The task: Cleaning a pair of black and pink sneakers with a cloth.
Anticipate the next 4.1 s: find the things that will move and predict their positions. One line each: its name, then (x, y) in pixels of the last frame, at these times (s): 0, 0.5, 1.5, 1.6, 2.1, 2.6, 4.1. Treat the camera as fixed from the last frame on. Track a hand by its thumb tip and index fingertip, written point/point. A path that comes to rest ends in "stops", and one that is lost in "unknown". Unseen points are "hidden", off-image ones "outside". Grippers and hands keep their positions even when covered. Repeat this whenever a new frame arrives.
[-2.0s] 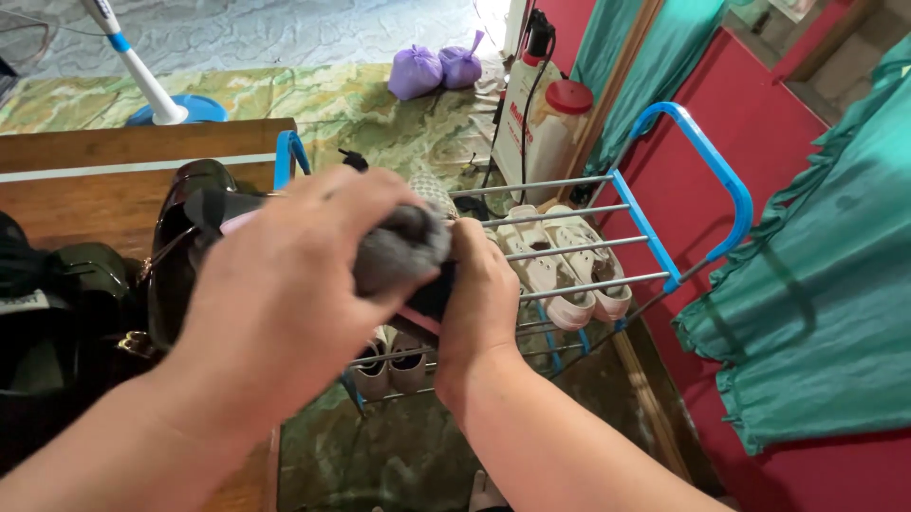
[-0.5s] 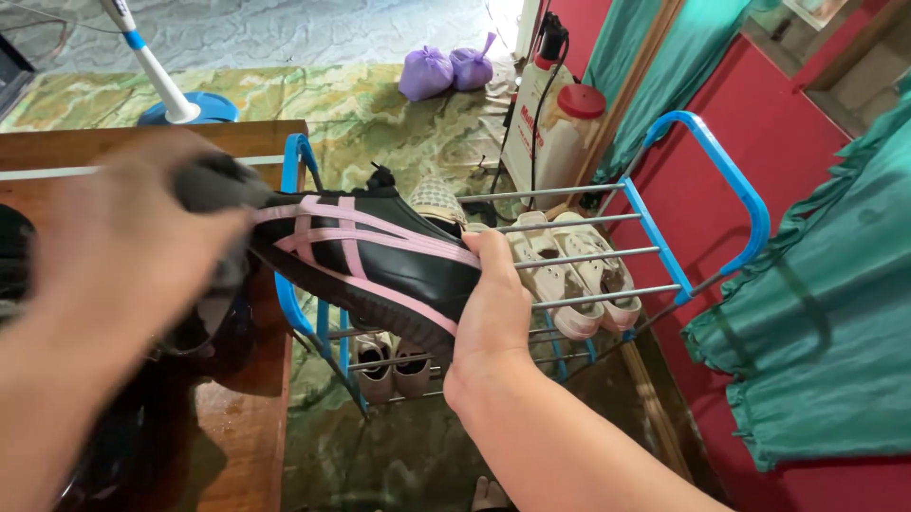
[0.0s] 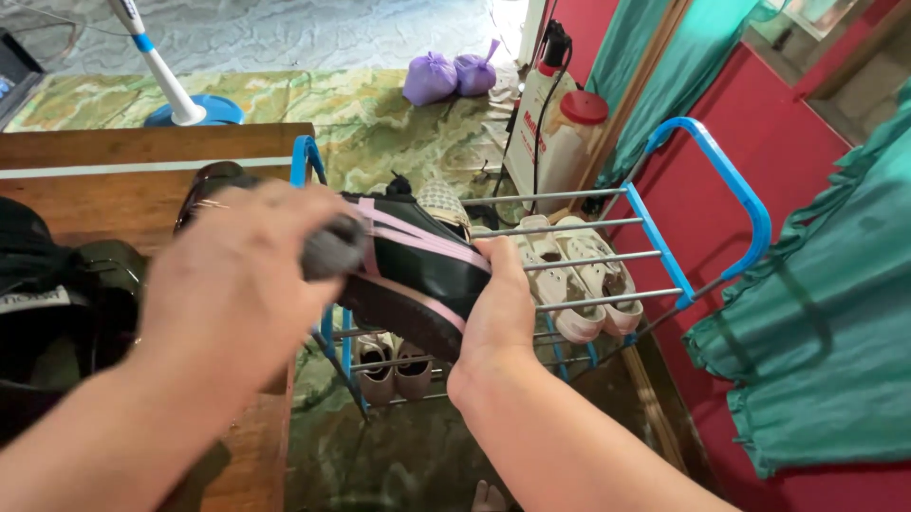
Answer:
black and pink sneaker: (387, 265) (385, 234) (368, 260) (365, 260) (380, 265) (368, 264) (367, 268)
grey cloth: (333, 247) (267, 197) (237, 197) (214, 193) (300, 230) (297, 198) (231, 212)
left hand: (330, 265)/(320, 208) (304, 216)/(269, 171) (285, 228)/(256, 209) (264, 222)/(242, 202) (324, 227)/(301, 197) (328, 219)/(300, 178) (245, 250)/(219, 201)
right hand: (488, 238)/(464, 249) (502, 228)/(479, 242) (473, 221)/(471, 239) (466, 220)/(464, 238) (472, 225)/(470, 243) (466, 222)/(469, 242) (472, 231)/(468, 249)

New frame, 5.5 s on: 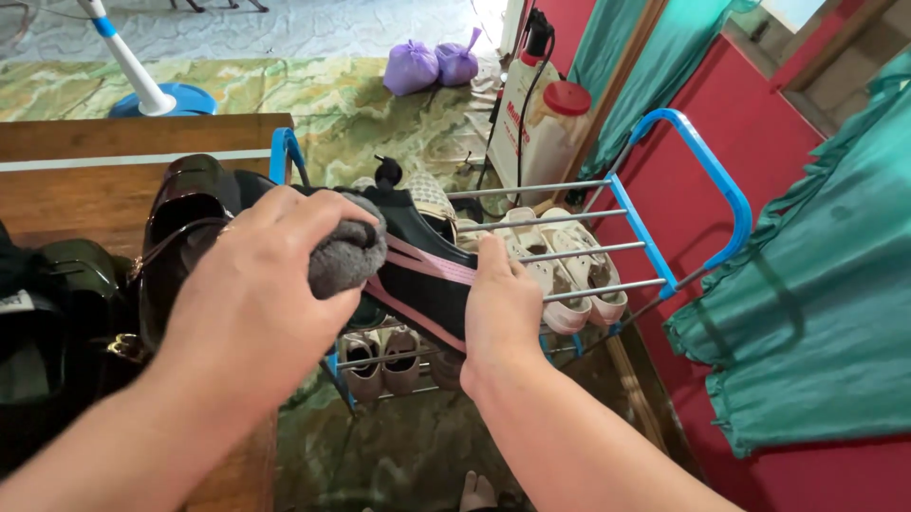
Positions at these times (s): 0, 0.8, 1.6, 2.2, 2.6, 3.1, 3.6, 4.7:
black and pink sneaker: (399, 256) (390, 262) (415, 245) (402, 241) (426, 273) (360, 192) (378, 244) (362, 259)
grey cloth: (346, 250) (335, 251) (350, 226) (349, 164) (409, 194) (418, 294) (292, 246) (265, 216)
left hand: (352, 289)/(358, 230) (335, 282)/(329, 226) (354, 265)/(367, 194) (373, 192)/(373, 149) (407, 237)/(419, 176) (405, 329)/(445, 258) (285, 270)/(304, 221) (272, 255)/(271, 191)
right hand: (490, 235)/(467, 241) (488, 240)/(464, 256) (500, 197)/(433, 225) (486, 182)/(437, 215) (484, 193)/(435, 220) (495, 208)/(456, 252) (442, 207)/(450, 232) (418, 237)/(442, 233)

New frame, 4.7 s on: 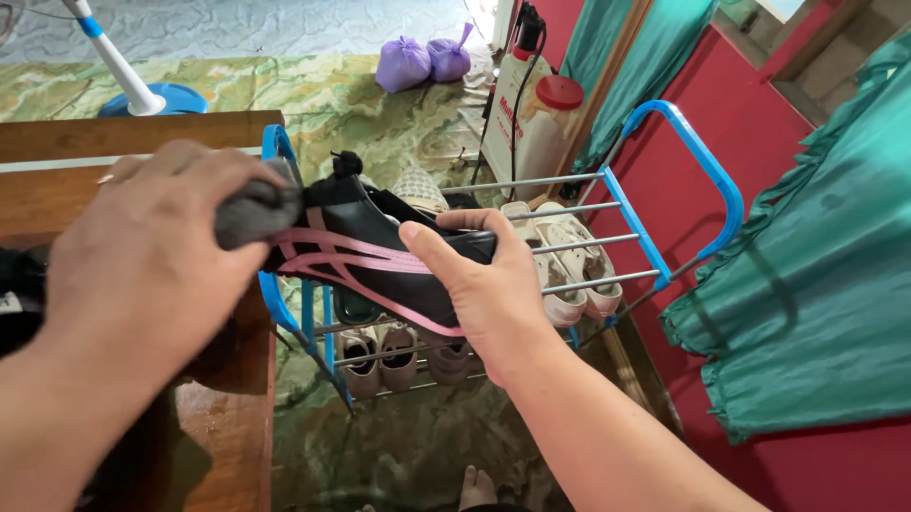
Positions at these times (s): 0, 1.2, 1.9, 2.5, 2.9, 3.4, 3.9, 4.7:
black and pink sneaker: (356, 253) (344, 258) (353, 291) (339, 230) (335, 230) (309, 228) (319, 228) (323, 233)
grey cloth: (256, 210) (197, 195) (271, 232) (205, 209) (214, 210) (163, 192) (189, 186) (201, 176)
left hand: (264, 250)/(262, 186) (221, 207)/(202, 169) (267, 260)/(279, 215) (223, 235)/(192, 188) (233, 237)/(223, 212) (174, 168)/(165, 149) (214, 203)/(200, 171) (220, 204)/(217, 173)
right hand: (412, 230)/(436, 226) (393, 246)/(430, 229) (411, 298)/(383, 331) (420, 262)/(468, 211) (458, 201)/(412, 220) (413, 209)/(424, 195) (415, 232)/(418, 199) (418, 243)/(419, 196)

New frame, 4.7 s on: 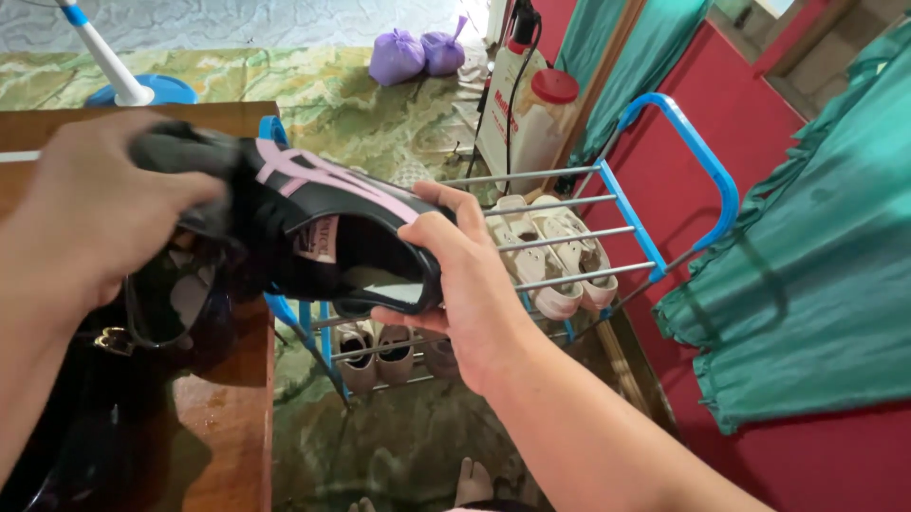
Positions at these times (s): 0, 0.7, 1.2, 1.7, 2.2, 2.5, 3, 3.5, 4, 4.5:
black and pink sneaker: (316, 220) (316, 225) (320, 229) (328, 231) (324, 237) (318, 235) (325, 238) (309, 226) (301, 225) (329, 247)
grey cloth: (189, 164) (163, 164) (217, 156) (247, 182) (237, 195) (215, 165) (244, 170) (187, 160) (128, 166) (261, 208)
left hand: (210, 192)/(206, 161) (178, 189)/(179, 134) (224, 199)/(225, 139) (248, 220)/(270, 151) (240, 243)/(261, 174) (222, 189)/(232, 141) (229, 187)/(261, 147) (155, 172)/(207, 132) (129, 183)/(149, 153) (224, 193)/(234, 146)
right hand: (413, 231)/(413, 184) (389, 217)/(429, 185) (371, 231)/(452, 186) (369, 231)/(439, 183) (368, 235)/(429, 191) (366, 242)/(428, 195) (370, 245)/(427, 195) (369, 247)/(421, 198) (373, 248)/(422, 205) (371, 244)/(417, 210)

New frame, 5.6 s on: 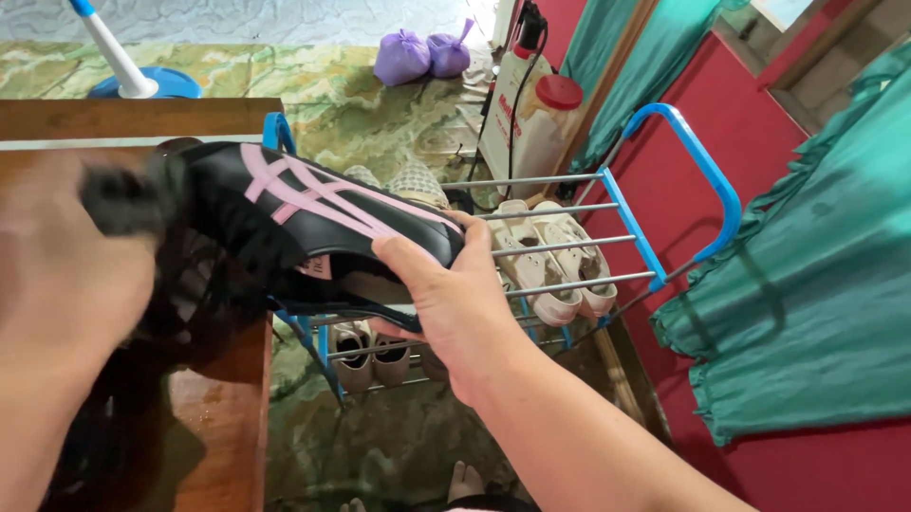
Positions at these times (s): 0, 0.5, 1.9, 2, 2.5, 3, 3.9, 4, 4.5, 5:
black and pink sneaker: (306, 228) (325, 233) (388, 246) (384, 253) (340, 241) (346, 232) (356, 254) (331, 242) (316, 235) (325, 239)
grey cloth: (131, 196) (209, 153) (344, 236) (321, 216) (273, 155) (302, 178) (337, 196) (273, 166) (221, 164) (277, 159)
left hand: (154, 258)/(145, 208) (213, 174)/(182, 127) (312, 251)/(344, 188) (342, 262)/(385, 217) (297, 181)/(313, 128) (283, 197)/(301, 152) (305, 226)/(318, 186) (267, 215)/(294, 189) (213, 188)/(251, 151) (254, 182)/(276, 159)
right hand: (381, 244)/(426, 217) (380, 235)/(428, 218) (420, 212)/(417, 208) (415, 205)/(414, 203) (410, 208)/(415, 204) (409, 202)/(414, 204) (367, 237)/(406, 205) (367, 237)/(403, 205) (363, 226)/(401, 206) (356, 221)/(400, 209)

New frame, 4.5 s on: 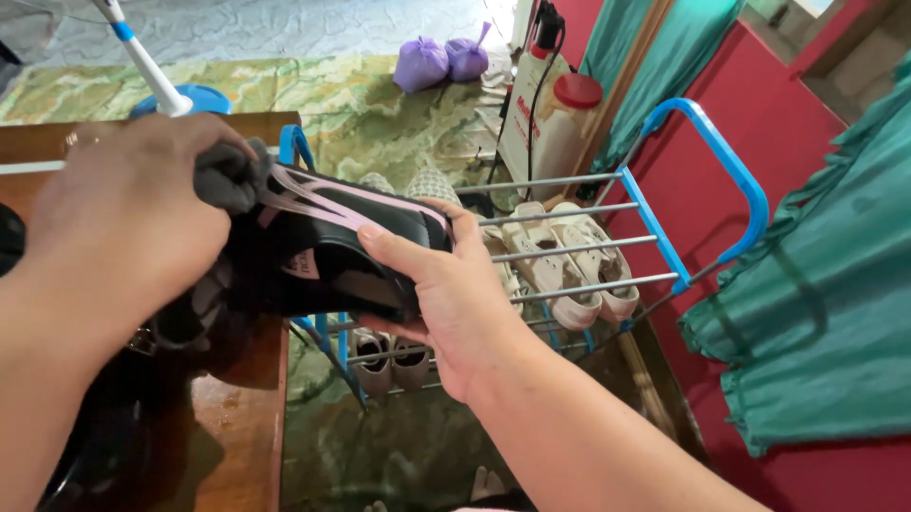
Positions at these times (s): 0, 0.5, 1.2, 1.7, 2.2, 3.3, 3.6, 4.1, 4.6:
black and pink sneaker: (325, 245) (333, 248) (329, 246) (322, 239) (334, 241) (313, 233) (336, 251) (343, 249) (368, 253)
grey cloth: (231, 176) (285, 170) (246, 170) (214, 178) (283, 192) (223, 164) (301, 200) (297, 207) (332, 207)
left hand: (223, 200)/(261, 163) (264, 193)/(285, 169) (274, 230)/(316, 171) (228, 207)/(235, 149) (265, 225)/(261, 173) (196, 187)/(237, 154) (249, 202)/(288, 160) (278, 235)/(313, 187) (306, 233)/(338, 197)
right hand: (369, 235)/(409, 213) (363, 230)/(409, 216) (369, 227)/(411, 214) (373, 225)/(408, 215) (370, 217)/(409, 217) (374, 224)/(411, 215) (376, 227)/(410, 214) (390, 216)/(414, 225) (394, 221)/(413, 231)

